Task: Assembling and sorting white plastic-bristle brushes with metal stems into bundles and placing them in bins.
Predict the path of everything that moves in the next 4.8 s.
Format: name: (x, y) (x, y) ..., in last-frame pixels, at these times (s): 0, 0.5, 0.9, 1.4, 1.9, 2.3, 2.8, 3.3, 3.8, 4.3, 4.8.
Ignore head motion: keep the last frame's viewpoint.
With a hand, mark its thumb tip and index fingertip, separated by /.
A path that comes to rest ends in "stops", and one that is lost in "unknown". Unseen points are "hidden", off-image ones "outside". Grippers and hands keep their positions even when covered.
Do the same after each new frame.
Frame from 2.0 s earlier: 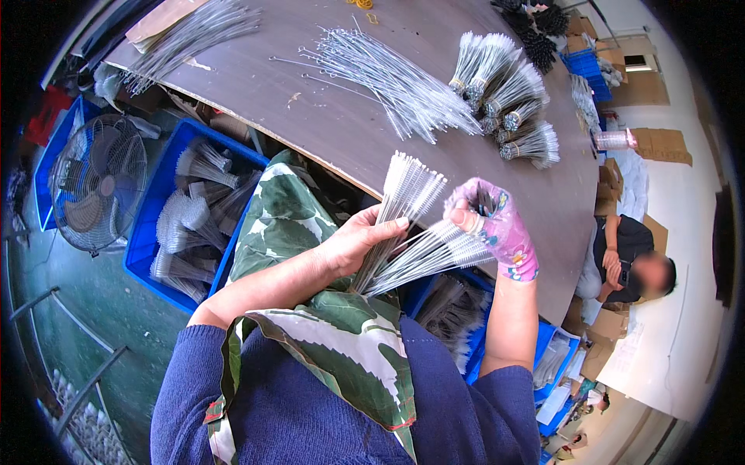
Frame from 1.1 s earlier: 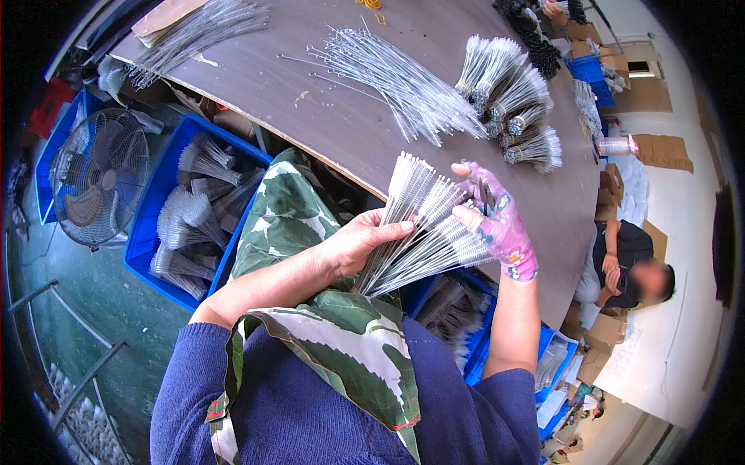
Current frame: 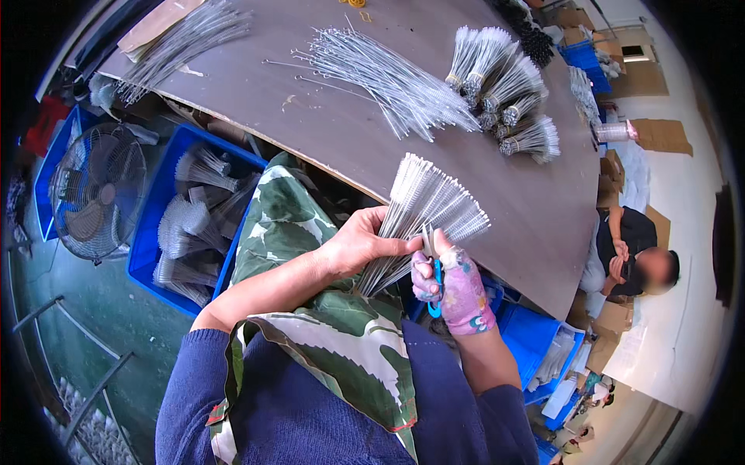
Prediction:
bundle of white wire brushes: (419, 215) (420, 218) (422, 221) (419, 225) (415, 222) (414, 220) (410, 222) (411, 220) (416, 223) (418, 192) (411, 179)
small blue-handled scissors: (434, 265) (434, 270) (453, 285) (468, 182) (469, 187) (467, 185) (466, 185) (464, 184) (463, 184) (496, 215) (445, 240)
left hand: (417, 242)/(421, 228) (416, 247)/(422, 233) (412, 251)/(419, 230) (412, 233)/(411, 215) (396, 220)/(405, 217) (392, 214)/(397, 216) (389, 212)/(386, 209) (390, 214)/(397, 219) (376, 201)/(395, 208) (410, 228)/(419, 217) (391, 194)/(394, 198)
right hand: (444, 227)/(415, 246) (443, 228)/(419, 245) (476, 225)/(447, 242) (437, 182)/(442, 163) (447, 195)/(451, 180) (449, 191)/(450, 174) (441, 183)/(454, 186) (436, 171)/(441, 180) (445, 185)/(438, 171) (527, 189)/(506, 181) (452, 204)/(457, 196)

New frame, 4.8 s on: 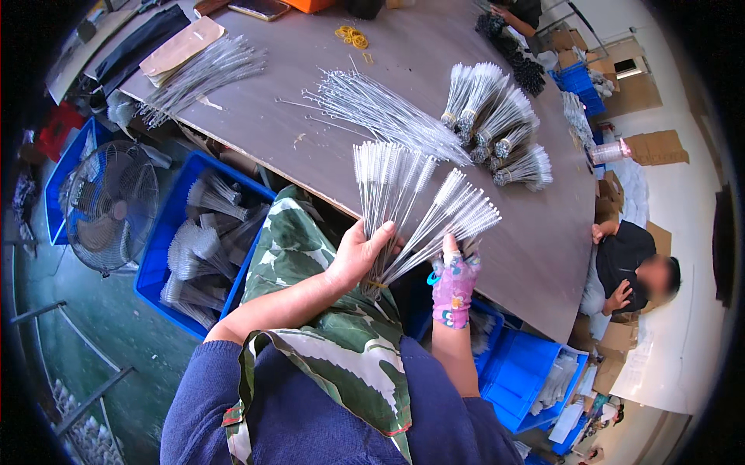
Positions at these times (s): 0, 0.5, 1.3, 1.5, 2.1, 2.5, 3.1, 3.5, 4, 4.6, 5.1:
bundle of white wire brushes: (410, 212) (419, 222) (467, 293) (465, 298) (460, 284) (463, 298) (473, 383) (465, 401) stops
small blue-handled scissors: (442, 267) (457, 285) (457, 305) hidden hidden hidden hidden hidden hidden hidden (484, 330)
left hand: (391, 226)/(395, 229) (387, 258)/(400, 248) (414, 302)/(421, 297) (412, 307)/(420, 299) (392, 296)/(408, 280) (402, 317)/(422, 288) (377, 300)/(385, 287) (373, 305)/(381, 292) (367, 308)/(369, 292) (365, 306)/(368, 288) (337, 271)/(345, 261)
right hand: (447, 234)/(452, 227) (470, 256)/(473, 246) (439, 293)/(448, 279) (441, 289)/(448, 279) (414, 295)/(447, 278) (429, 300)/(440, 289) (467, 377)/(460, 378) (448, 350)/(458, 362) (436, 334)/(440, 334) (513, 312)/(514, 303) (475, 336)/(472, 331)

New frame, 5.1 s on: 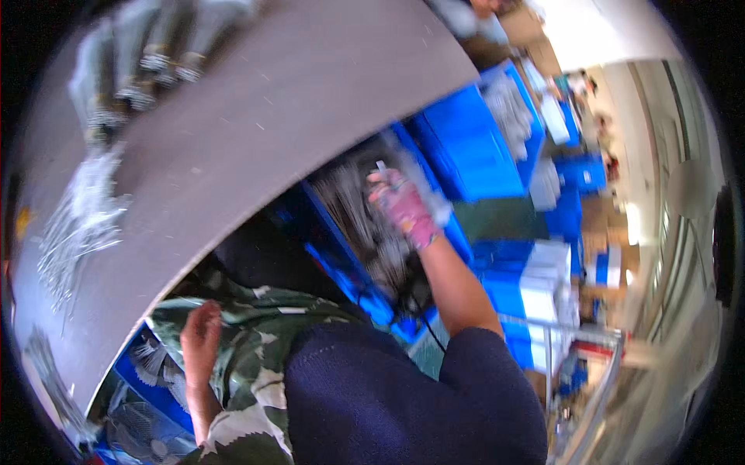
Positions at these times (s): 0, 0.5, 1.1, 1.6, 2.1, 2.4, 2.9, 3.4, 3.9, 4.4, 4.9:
bundle of white wire brushes: (212, 29) (212, 29) (212, 29) (212, 29) (212, 29) (212, 29) (212, 29) (231, 25) outside (179, 316) (168, 296)
small blue-handled scissors: (381, 174) hidden hidden hidden hidden hidden hidden hidden (360, 57) (305, 158) (266, 259)
black bag with strap: (414, 291) (425, 292) (449, 279) (390, 208) (369, 208) (391, 202) (368, 225) stops
left hand: (217, 322)/(212, 306) (241, 296)/(240, 279) (246, 300)/(242, 284) (230, 312)/(225, 296) (232, 312)/(226, 294) (241, 321)/(232, 305) (204, 316)/(187, 302) (177, 304)/(165, 298) (176, 303)/(160, 300) (189, 330)/(198, 284) (210, 284)/(197, 270)
right hand: (379, 191)/(374, 187) (429, 293)/(431, 314) (467, 274)/(463, 275) (395, 207)/(392, 216) (418, 241)/(425, 243) (442, 191)/(452, 182) (328, 129)/(319, 128) (222, 56)/(241, 58) (381, 20)/(343, 16) (254, 292)/(241, 287) (259, 269)/(248, 259)

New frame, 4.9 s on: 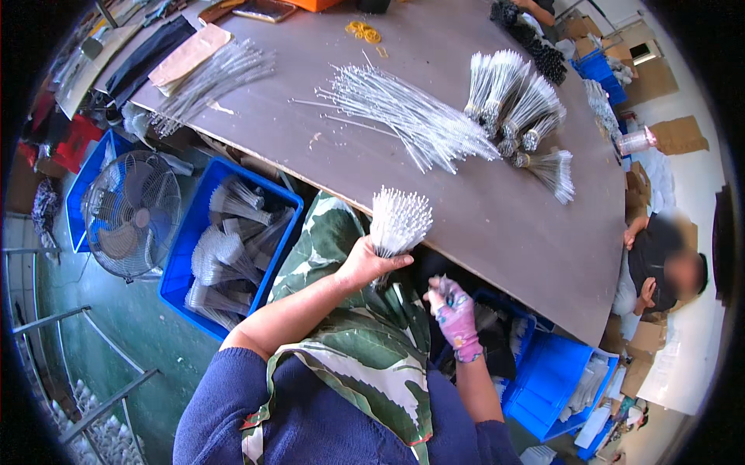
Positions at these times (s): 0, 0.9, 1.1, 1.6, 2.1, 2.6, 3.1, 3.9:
bundle of white wire brushes: (397, 229) (401, 237) stops
small blue-handled scissors: (440, 295) (437, 260) (442, 267) (443, 284) (449, 285) (472, 283) (450, 282) (470, 278)
left hand: (410, 261)/(408, 243) (413, 270)/(397, 249) (409, 281)/(384, 244) (410, 287)/(412, 275) (419, 286)/(416, 280) stops
right hand: (431, 294)/(430, 281) (417, 257)/(425, 242) (416, 263)/(429, 251) (425, 283)/(431, 273) (433, 280)/(437, 277) (456, 270)/(456, 271) (439, 274)/(442, 277) (451, 271)/(448, 271)

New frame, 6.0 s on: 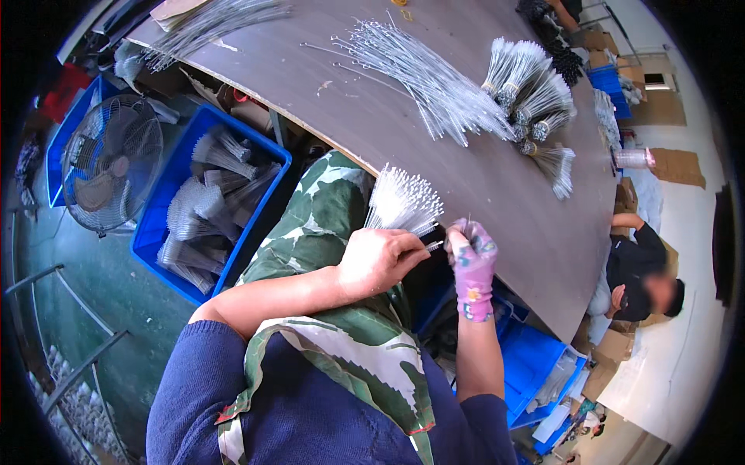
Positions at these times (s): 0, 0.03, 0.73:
small blue-handled scissors: (467, 236) (469, 237) (444, 250)
right hand: (450, 235)/(449, 237) (454, 231)/(452, 234) (432, 244)/(434, 240)

